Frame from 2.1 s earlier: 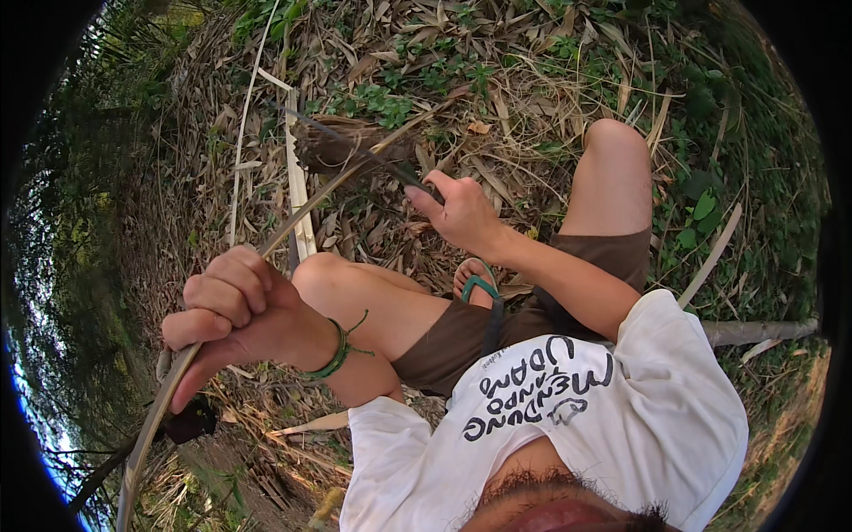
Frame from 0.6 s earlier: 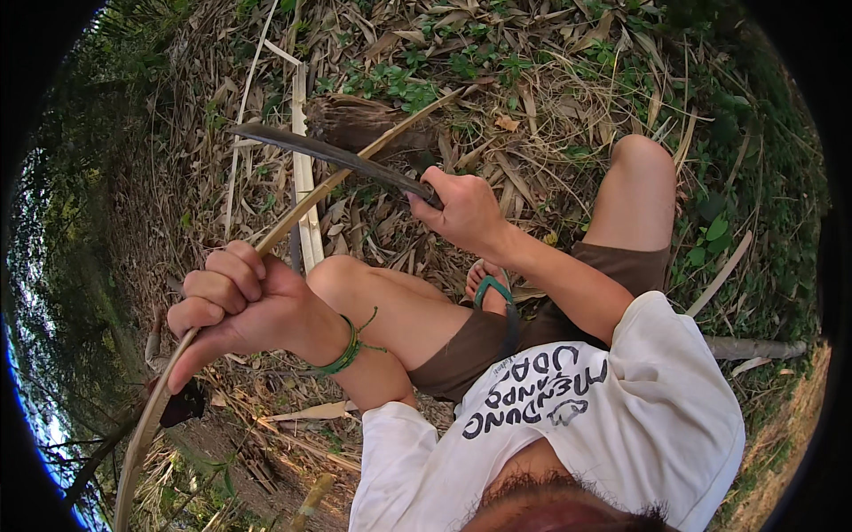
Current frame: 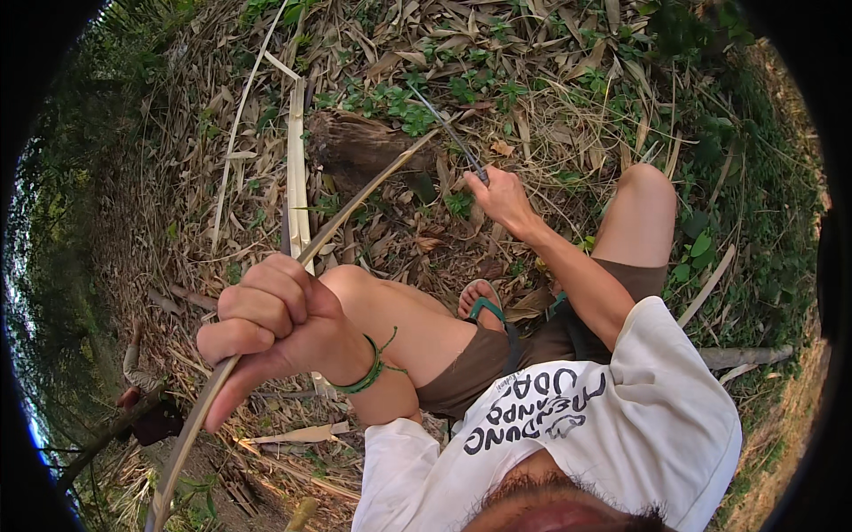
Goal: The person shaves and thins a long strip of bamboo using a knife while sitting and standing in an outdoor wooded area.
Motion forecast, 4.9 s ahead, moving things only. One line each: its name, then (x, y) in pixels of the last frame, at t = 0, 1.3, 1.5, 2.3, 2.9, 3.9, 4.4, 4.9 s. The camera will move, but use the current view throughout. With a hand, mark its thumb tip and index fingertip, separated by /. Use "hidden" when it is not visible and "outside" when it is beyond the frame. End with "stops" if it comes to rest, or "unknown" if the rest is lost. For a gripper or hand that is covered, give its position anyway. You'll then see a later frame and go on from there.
long bamboo strip: (309, 253) (296, 288) (363, 351) (372, 321) (344, 307) (338, 289) (318, 274) (301, 266)
long dark-bladed knife: (458, 140) (455, 144) (442, 185) (447, 185) (434, 166) (449, 152) (455, 162) (500, 148)
left hand: (211, 429)/(253, 332) (198, 485)/(239, 407) outside outside/(321, 505) outside/(287, 492) outside/(249, 463) (181, 508)/(203, 429) (158, 484)/(188, 407)
right hand: (467, 175)/(483, 187) (465, 187)/(481, 199) (474, 233)/(490, 240) (479, 221)/(491, 236) (470, 199)/(482, 219) (480, 180)/(492, 201) (471, 181)/(480, 196) (499, 162)/(508, 185)

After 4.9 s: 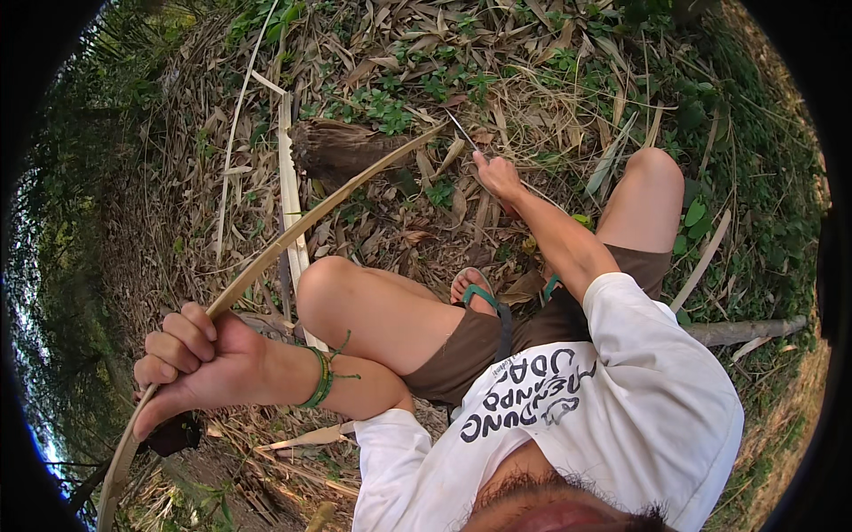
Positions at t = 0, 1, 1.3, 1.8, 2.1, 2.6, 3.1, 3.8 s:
long bamboo strip: (266, 257) (251, 257) (247, 247) (248, 239) (279, 303) (299, 286) (291, 287) (288, 284)
long dark-bladed knife: (470, 142) (447, 139) (458, 131) (468, 146) (456, 137) (431, 162) (417, 176) (459, 167)
left hand: (147, 441)/(177, 374) (146, 389)/(184, 328) (140, 382)/(176, 319) (134, 352)/(164, 307) (120, 454)/(170, 436) (125, 440)/(187, 423) (120, 424)/(184, 416) (109, 417)/(175, 408)
right hand: (470, 156)/(484, 177) (453, 152)/(472, 172) (460, 147)/(478, 164) (465, 161)/(478, 181) (462, 152)/(474, 183) (450, 195)/(470, 219) (448, 202)/(469, 222) (470, 186)/(488, 211)

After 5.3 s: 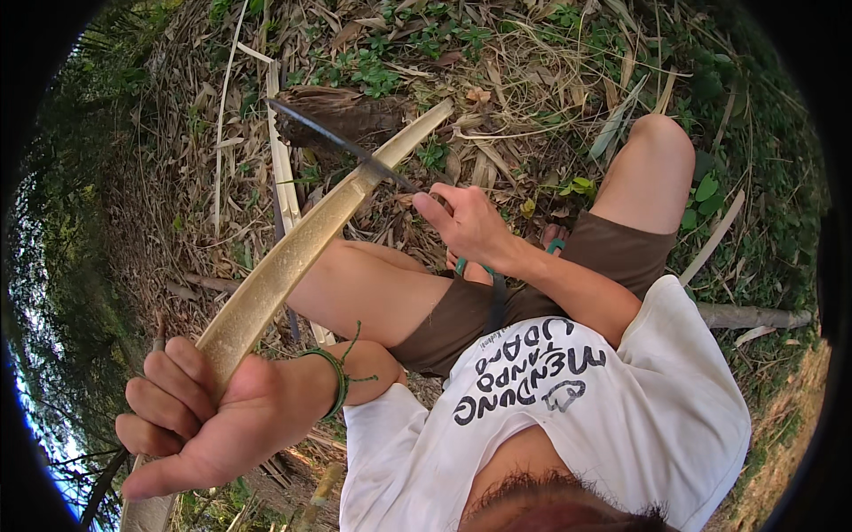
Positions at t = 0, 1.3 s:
long dark-bladed knife: (370, 161) (412, 133)
left hand: (127, 491)/(181, 438) (142, 483)/(173, 421)
right hand: (424, 196)/(448, 217) (450, 155)/(477, 178)

